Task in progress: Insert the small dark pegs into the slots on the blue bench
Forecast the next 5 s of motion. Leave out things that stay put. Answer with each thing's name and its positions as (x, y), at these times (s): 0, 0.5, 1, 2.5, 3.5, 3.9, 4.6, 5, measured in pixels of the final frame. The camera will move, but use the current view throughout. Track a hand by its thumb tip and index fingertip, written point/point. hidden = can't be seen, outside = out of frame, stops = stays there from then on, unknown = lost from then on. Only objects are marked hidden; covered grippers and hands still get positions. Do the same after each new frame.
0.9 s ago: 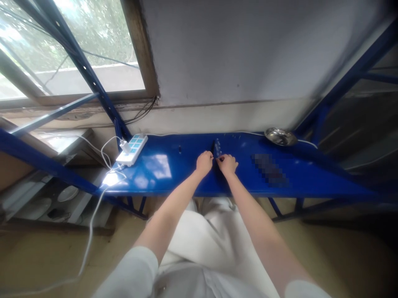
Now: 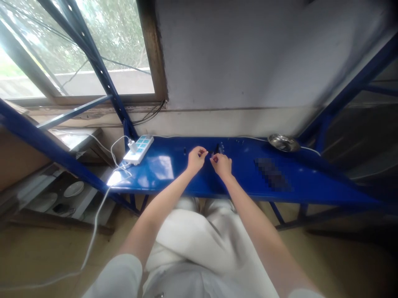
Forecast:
small dark peg: (205, 154) (210, 153) (210, 156) (189, 152) stops
left hand: (206, 152)/(206, 153) (207, 156)/(212, 152) (202, 162)/(209, 152) (181, 163)/(183, 159) (200, 163)/(205, 155) (214, 163)/(218, 152) (214, 159)/(216, 158) (212, 159)/(214, 161)
right hand: (213, 158)/(213, 161) (212, 158)/(212, 160) (206, 159)/(206, 159) (189, 155)/(190, 155) (223, 159)/(223, 157) stops

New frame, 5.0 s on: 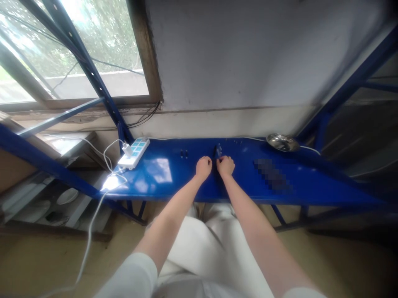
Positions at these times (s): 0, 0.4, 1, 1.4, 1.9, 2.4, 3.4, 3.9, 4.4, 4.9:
small dark peg: (209, 161) (206, 160) (205, 159) (205, 159) (206, 156) (210, 156) (214, 159) (214, 157) (208, 159) (193, 155)
left hand: (210, 162)/(212, 163) (206, 159)/(208, 160) (205, 158)/(207, 159) (205, 159)/(208, 160) (206, 157)/(209, 154) (207, 163)/(212, 150) (205, 168)/(214, 155) (201, 165)/(208, 163) (177, 168)/(181, 163) (178, 168)/(182, 164)
right hand: (219, 160)/(220, 160) (219, 160)/(220, 160) (215, 159)/(215, 161) (216, 160)/(216, 161) (215, 160)/(214, 161) (214, 160)/(214, 161) (213, 160)/(214, 162) (213, 159)/(214, 162) (206, 161)/(207, 164) (193, 158)/(193, 160)

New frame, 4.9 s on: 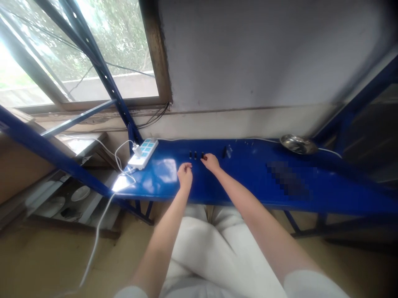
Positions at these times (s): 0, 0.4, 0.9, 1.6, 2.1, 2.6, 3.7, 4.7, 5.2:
left hand: (187, 169)/(191, 166) (187, 169)/(191, 166) (187, 170)/(191, 165) (187, 169)/(191, 166) (213, 170)/(219, 162) (223, 165)/(227, 151) (225, 153)/(226, 152) (226, 157)/(230, 157) (226, 162)/(228, 162)
right hand: (202, 159)/(203, 161) (200, 158)/(200, 159) (225, 161)/(223, 163) (229, 157)/(230, 158) (236, 161)/(236, 161) (234, 162)/(234, 163) (233, 162)/(233, 164) (227, 164)/(227, 166) (226, 164)/(226, 166)

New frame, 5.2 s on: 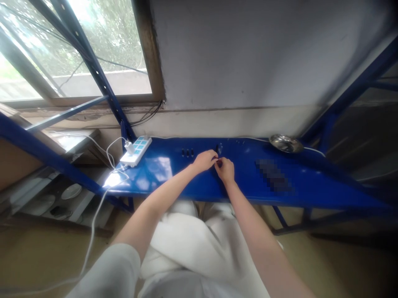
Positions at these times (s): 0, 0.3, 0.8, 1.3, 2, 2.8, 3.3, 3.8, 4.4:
small dark peg: (216, 158) (216, 160) (212, 163) (201, 154) (197, 153) stops
left hand: (216, 159)/(218, 159) (214, 161)/(216, 157) (188, 160)/(191, 162) stops
right hand: (217, 162)/(217, 164) (216, 162)/(217, 163) (212, 163)/(211, 164) (202, 158)/(201, 157) (197, 156)/(197, 155) (223, 157)/(222, 157) (219, 154)/(220, 154) (220, 153)/(220, 155) (221, 162)/(220, 163)

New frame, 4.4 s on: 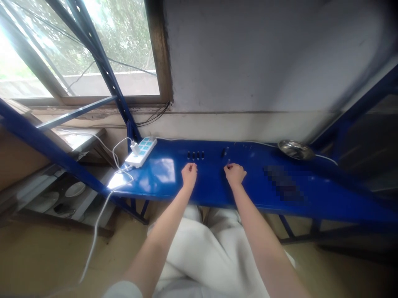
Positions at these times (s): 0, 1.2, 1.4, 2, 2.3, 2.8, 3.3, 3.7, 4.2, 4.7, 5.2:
small dark peg: (223, 154) (224, 153) (223, 153) (221, 155) (210, 162) (207, 166) (209, 166) (214, 168) (216, 169) (219, 169) (219, 165)
left hand: (195, 165)/(197, 167) (222, 161)/(225, 149) (223, 160)/(225, 150) (222, 157)/(223, 156) (213, 162)/(212, 161) (208, 167)/(209, 165) (209, 167)/(210, 165) (212, 170)/(215, 164) (213, 172)/(216, 167) (198, 164)/(198, 162) (201, 165)/(202, 167)
right hand: (228, 166)/(227, 167) (231, 164)/(231, 165) (231, 164)/(231, 165) (230, 164)/(230, 165) (227, 164)/(226, 166) (219, 167)/(219, 168) stops

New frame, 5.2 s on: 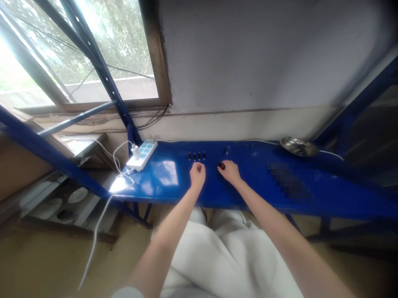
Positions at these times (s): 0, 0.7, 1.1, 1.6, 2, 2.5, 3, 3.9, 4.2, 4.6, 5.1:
small dark peg: (221, 166) (209, 154) stops
small dark peg: (225, 151) (225, 151) (225, 151) (225, 151) (226, 151) (226, 152) (224, 159) (210, 166) (207, 167) stops
right hand: (219, 167)/(221, 169) (209, 158)/(210, 158) (213, 159)/(213, 157) (229, 156)/(231, 153) (222, 154)/(227, 151) (224, 155)/(225, 154) (223, 159)/(222, 157) (214, 166)/(210, 168) (214, 166)/(211, 165) (217, 164)/(215, 162) (219, 164)/(216, 161)

